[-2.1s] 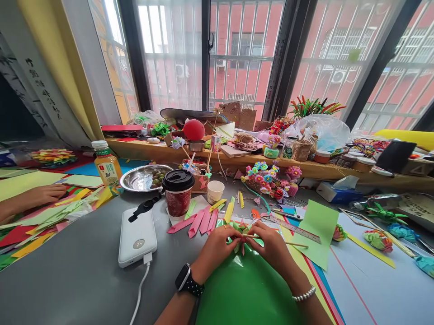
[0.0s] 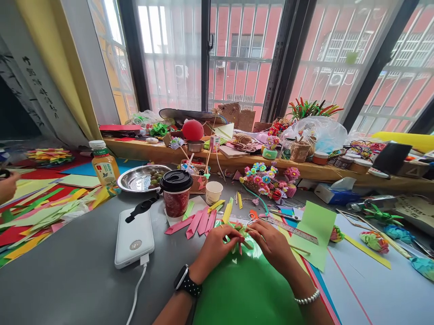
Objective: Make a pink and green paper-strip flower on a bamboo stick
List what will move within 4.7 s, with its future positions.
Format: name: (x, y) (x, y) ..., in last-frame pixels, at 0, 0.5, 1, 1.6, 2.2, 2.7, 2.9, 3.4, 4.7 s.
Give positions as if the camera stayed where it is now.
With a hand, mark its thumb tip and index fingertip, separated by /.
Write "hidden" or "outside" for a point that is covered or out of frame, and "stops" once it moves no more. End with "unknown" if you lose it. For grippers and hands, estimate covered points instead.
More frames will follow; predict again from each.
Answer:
pink and green paper-strip flower: (239, 237) (240, 240) (237, 237) (234, 235) (236, 236) (238, 236) (238, 236) (235, 233) (231, 228)
bamboo stick: (275, 241) (283, 247) (275, 246) (269, 243) (275, 244) (277, 247) (277, 247) (266, 241) (263, 248)
left hand: (240, 237)/(243, 239) (243, 245)/(242, 232) (236, 234)/(236, 236) (229, 236)/(231, 233) (238, 234)/(239, 239) (241, 237)/(243, 239) (240, 235)/(244, 239) (225, 213)/(233, 219) (228, 217)/(239, 215)
right hand: (250, 230)/(245, 234) (249, 241)/(246, 239) (245, 237)/(245, 240) (238, 236)/(235, 236) (239, 238)/(235, 237) (240, 235)/(241, 241) (240, 236)/(243, 242) (240, 239)/(240, 241) (236, 240)/(230, 242)

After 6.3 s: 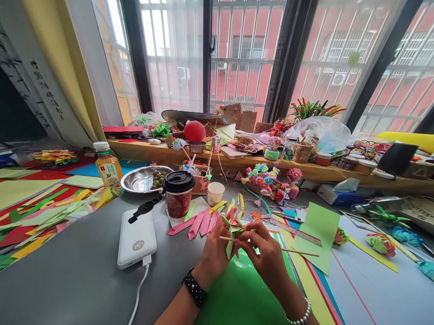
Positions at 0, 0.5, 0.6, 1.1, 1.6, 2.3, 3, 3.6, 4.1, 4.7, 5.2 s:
pink and green paper-strip flower: (233, 229) (229, 232) (230, 234) (221, 229) (199, 224) stops
bamboo stick: (270, 246) (307, 239) (348, 255) (383, 294) (358, 266) stops
plastic pack of colored paper with green front: (247, 289) (247, 289) (247, 289) (247, 289) (253, 282) (253, 274) (250, 278) (255, 280) (254, 279) (255, 275) (265, 271)
left hand: (223, 214)/(234, 210) (220, 213)/(232, 214) (221, 214)/(232, 219) (231, 224)/(222, 209) (235, 226)/(242, 217) (250, 247)/(246, 225) (246, 236)/(241, 224) (247, 236)/(248, 217) (246, 233)/(251, 216) (235, 213)/(222, 196) (238, 225)/(237, 224)
right hand: (241, 240)/(239, 242) (260, 226)/(261, 222) (282, 221)/(283, 222) (307, 242)/(312, 234) (251, 222)/(248, 220) (263, 241)/(260, 226) (255, 223)/(260, 230) (255, 219)/(265, 226) (256, 218)/(267, 225) (260, 217)/(264, 218) (274, 210)/(279, 219)

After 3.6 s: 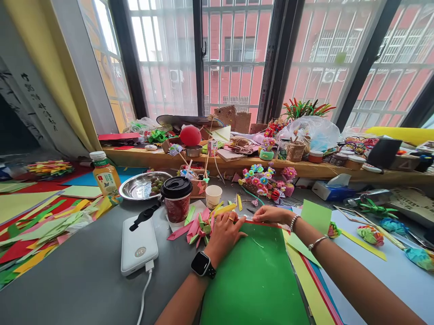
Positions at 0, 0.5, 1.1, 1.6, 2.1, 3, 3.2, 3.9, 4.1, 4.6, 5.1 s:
plastic pack of colored paper with green front: (254, 278) (254, 277) (254, 273) (262, 268) (262, 268) (262, 271) (263, 271) (262, 271) (261, 271) (261, 265) (260, 263)
orange-yellow paper sheet: hidden hidden hidden hidden hidden hidden hidden (269, 211) (269, 210) (259, 199) (272, 195)
left hand: (246, 236)/(246, 218) (245, 233)/(248, 216) (233, 214)/(220, 199) (236, 227)/(235, 225) (236, 228)/(235, 225) (234, 228)/(234, 222) (234, 228)/(234, 225) (234, 228)/(234, 223) (235, 229)/(235, 227) (234, 226)/(233, 221) (236, 228)/(235, 223)
right hand: (252, 220)/(262, 225) (253, 218)/(264, 224) (257, 217)/(261, 218) (269, 210)/(274, 218) (266, 212)/(270, 215) (258, 208)/(278, 213) (259, 207)/(278, 212) (258, 208)/(268, 220) (261, 210)/(263, 217) (257, 196)/(257, 201) (280, 141)/(279, 147)

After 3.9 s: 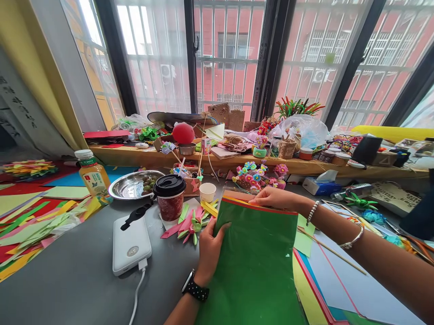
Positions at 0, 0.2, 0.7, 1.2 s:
orange-yellow paper sheet: (261, 207) (261, 206) (251, 195) (264, 191)
right hand: (251, 204)/(260, 215) (253, 206)/(256, 213) (249, 193)/(249, 198) (271, 139)/(270, 145)

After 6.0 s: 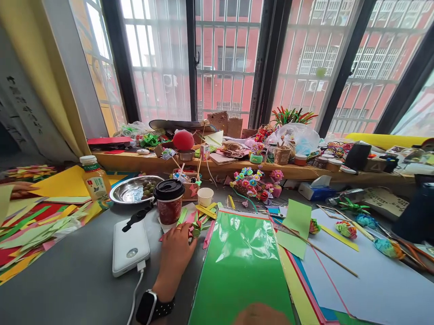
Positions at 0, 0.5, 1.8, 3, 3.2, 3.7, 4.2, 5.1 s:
pink and green paper-strip flower: (193, 229) (228, 245) (225, 250) (225, 217) (229, 220) (229, 215) (226, 219) (235, 239)
bamboo stick: (313, 246) (313, 246) (286, 242) (257, 234) (261, 234) (263, 235) (258, 223) hidden
left hand: (192, 236)/(191, 226) (221, 256)/(223, 236) (233, 255)/(218, 239) (229, 223)/(214, 198) (230, 229)/(221, 203) (223, 218)/(221, 208) (231, 227)/(235, 218) (235, 229)/(237, 230)

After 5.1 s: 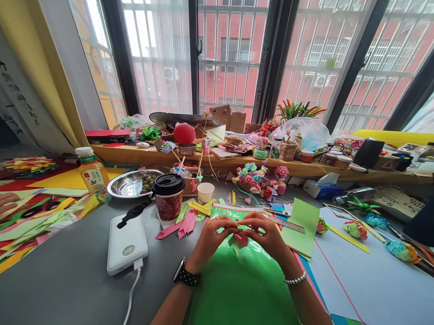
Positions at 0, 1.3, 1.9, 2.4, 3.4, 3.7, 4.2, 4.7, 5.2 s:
pink and green paper-strip flower: (238, 237) (236, 225) (240, 226) (239, 245) (238, 252) (241, 254) (241, 252) stops
left hand: (238, 228)/(241, 229) (234, 225)/(237, 221) (234, 226)/(240, 222) (241, 229)/(236, 231) stops
right hand: (242, 232)/(238, 225) (242, 223)/(242, 221) (245, 222)/(243, 221) (239, 228)/(244, 231) (240, 234)/(243, 233) (241, 235)/(243, 234) (239, 235)/(242, 233) (240, 234)/(240, 233) (240, 235)/(240, 236)

